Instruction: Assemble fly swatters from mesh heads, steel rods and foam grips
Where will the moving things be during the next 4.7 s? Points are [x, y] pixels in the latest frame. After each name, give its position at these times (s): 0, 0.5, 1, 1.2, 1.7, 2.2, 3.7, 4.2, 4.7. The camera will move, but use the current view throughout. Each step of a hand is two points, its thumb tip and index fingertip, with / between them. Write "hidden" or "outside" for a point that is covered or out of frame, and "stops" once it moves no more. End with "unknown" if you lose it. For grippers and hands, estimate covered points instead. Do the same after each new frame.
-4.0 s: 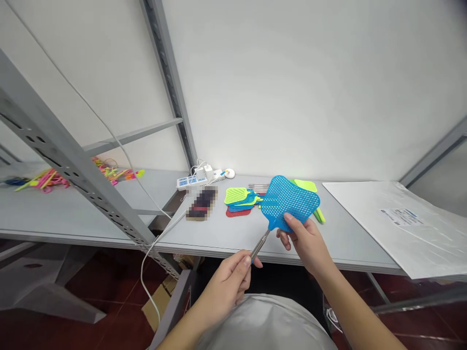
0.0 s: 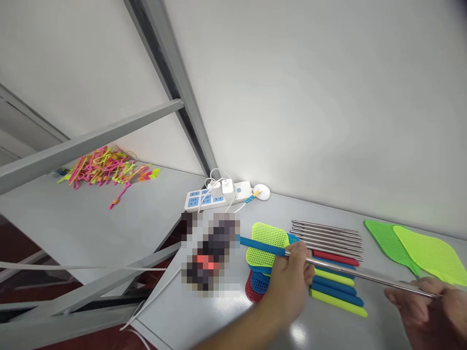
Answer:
blue mesh swatter head: hidden hidden hidden hidden hidden hidden outside [409, 237] [408, 238]
steel rod with blue foam grip: [343, 269] [369, 291] [415, 326] [451, 344] [441, 331] [390, 339] outside outside outside
left hand: [303, 239]/[295, 263] [291, 239]/[287, 269] [284, 249]/[282, 275] [287, 250]/[287, 280] [247, 230]/[248, 254] [270, 243]/[272, 271] [378, 328]/[354, 342] [362, 317]/[339, 330] [354, 313]/[340, 333]

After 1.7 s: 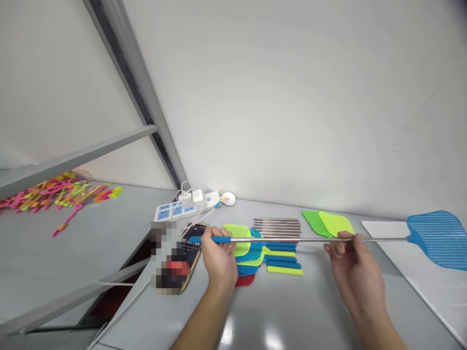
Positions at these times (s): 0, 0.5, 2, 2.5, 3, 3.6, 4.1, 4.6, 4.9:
blue mesh swatter head: [440, 238] [408, 265] [359, 209] [325, 218] [325, 219] [325, 223] stops
steel rod with blue foam grip: [299, 240] [282, 252] [384, 261] [350, 257] [349, 260] [356, 272] stops
neon yellow foam grip: [285, 270] [285, 270] [285, 270] [285, 270] [285, 270] [288, 271] [291, 281] [265, 293] [269, 298]
telescopic steel rod: hidden hidden hidden hidden hidden [267, 219] [270, 214] [327, 251] [306, 271]
left hand: [214, 226]/[216, 244] [232, 232]/[234, 252] [300, 271]/[288, 286] [294, 270]/[281, 283] [291, 271]/[283, 286] [273, 283]/[275, 275] [276, 288]/[279, 289] [277, 299]/[271, 292] [287, 301]/[277, 295]
right hand: [357, 235]/[340, 235] [310, 248]/[296, 245] [381, 268]/[383, 258] [357, 266]/[352, 256] [355, 271]/[353, 260] [274, 219]/[274, 215] [272, 214]/[273, 210] [323, 246]/[332, 239] [299, 271]/[310, 271]

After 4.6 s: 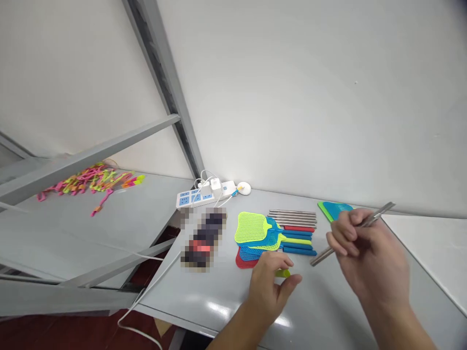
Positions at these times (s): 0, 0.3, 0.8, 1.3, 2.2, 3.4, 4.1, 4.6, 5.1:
neon yellow foam grip: [282, 273] [287, 278] [286, 273] [285, 295] hidden [230, 275] [218, 282] [241, 335] outside
telescopic steel rod: [353, 233] [332, 250] [330, 253] [295, 266] [298, 275] [228, 253] [223, 257] [271, 305] outside
neon yellow mesh swatter head: [252, 227] [252, 227] [252, 227] [252, 227] [252, 227] [252, 227] [240, 226] [369, 280] outside
left hand: [296, 277]/[291, 271] [305, 280]/[295, 275] [298, 273]/[291, 263] [300, 283]/[302, 269] unknown
right hand: [347, 230]/[358, 224] [324, 251]/[336, 250] [315, 253]/[323, 256] [289, 271]/[286, 273] [281, 258]/[275, 282] [236, 247]/[240, 220] [230, 242]/[235, 205] [373, 298]/[366, 253] outside

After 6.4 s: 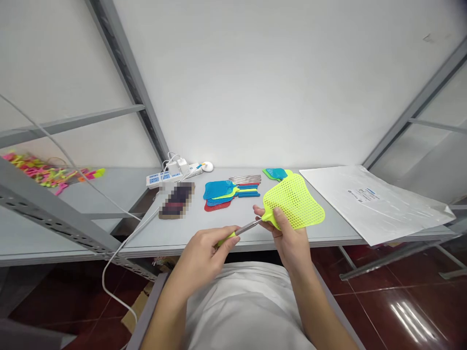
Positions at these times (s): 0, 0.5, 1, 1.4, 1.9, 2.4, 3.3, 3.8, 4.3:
neon yellow foam grip: [227, 239] [230, 208] [220, 221] [210, 216] [196, 210] [203, 211] [191, 209] [164, 203] [188, 211]
telescopic steel rod: [248, 227] [252, 203] [244, 216] [243, 214] [247, 208] [260, 212] [273, 206] [263, 204] [277, 207]
neon yellow mesh swatter head: [293, 202] [283, 193] [278, 206] [282, 207] [301, 198] [315, 204] [332, 187] [324, 183] hidden
left hand: [239, 237]/[245, 236] [234, 206]/[236, 195] [248, 212]/[254, 210] [236, 211]/[244, 211] [222, 207]/[231, 209] [225, 207]/[234, 211] [210, 207]/[220, 210] [189, 203]/[201, 207] [202, 208]/[214, 207]
right hand: [277, 207]/[268, 201] [272, 196]/[269, 195] [254, 211]/[251, 208] [262, 208]/[256, 207] [279, 203]/[272, 201] [260, 210]/[255, 212] [291, 200]/[281, 199] [286, 200]/[279, 210] [313, 202]/[317, 204]

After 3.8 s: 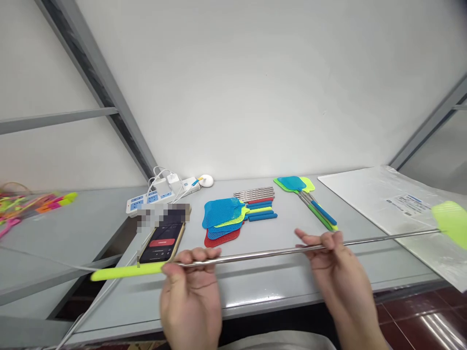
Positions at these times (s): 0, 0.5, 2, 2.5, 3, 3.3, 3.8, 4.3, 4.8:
neon yellow foam grip: [128, 271] [179, 267] [166, 281] [203, 258] [230, 281] [205, 263] [183, 266] [226, 267] [216, 276]
telescopic steel rod: [303, 249] [326, 250] [334, 263] [356, 253] [357, 247] [352, 258] [338, 258] [334, 252] [337, 266]
neon yellow mesh swatter head: [452, 223] hidden outside outside outside [465, 222] [456, 229] [447, 236] [446, 255]
left hand: [178, 258]/[199, 260] [200, 261]/[220, 254] [256, 255]/[276, 254] [189, 250]/[212, 250] [223, 267]/[248, 265] [190, 255]/[213, 252] [166, 260]/[191, 258] [219, 258]/[238, 262] [210, 268]/[231, 275]
right hand: [333, 234]/[325, 252] [372, 232]/[386, 238] [325, 249]/[300, 250] [353, 241]/[334, 251] [302, 247]/[277, 246] [312, 245]/[286, 241] [314, 259]/[313, 257] [273, 267]/[273, 265] [273, 276]/[280, 272]

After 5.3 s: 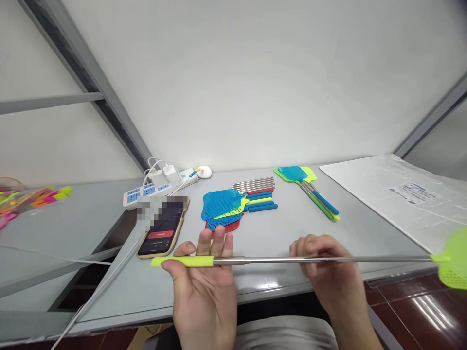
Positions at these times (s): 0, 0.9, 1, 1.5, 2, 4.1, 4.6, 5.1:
neon yellow foam grip: [182, 262] [201, 258] [202, 257] [209, 259] [231, 264] hidden [310, 191] [313, 196]
telescopic steel rod: [323, 260] [264, 245] [265, 243] [267, 242] [271, 247] [308, 185] stops
neon yellow mesh swatter head: [454, 259] [343, 226] [344, 220] [343, 220] [334, 223] [296, 166] stops
left hand: [167, 260]/[192, 251] [189, 253]/[209, 246] [188, 251]/[208, 247] [168, 243]/[175, 250] [205, 248]/[214, 253] [230, 206]/[236, 203] unknown
right hand: [324, 276]/[298, 255] [309, 239]/[274, 217] [334, 229]/[292, 208] [338, 219]/[321, 205] [324, 223]/[306, 210] [306, 185]/[306, 185] [301, 198]/[311, 187] [309, 196]/[311, 191]

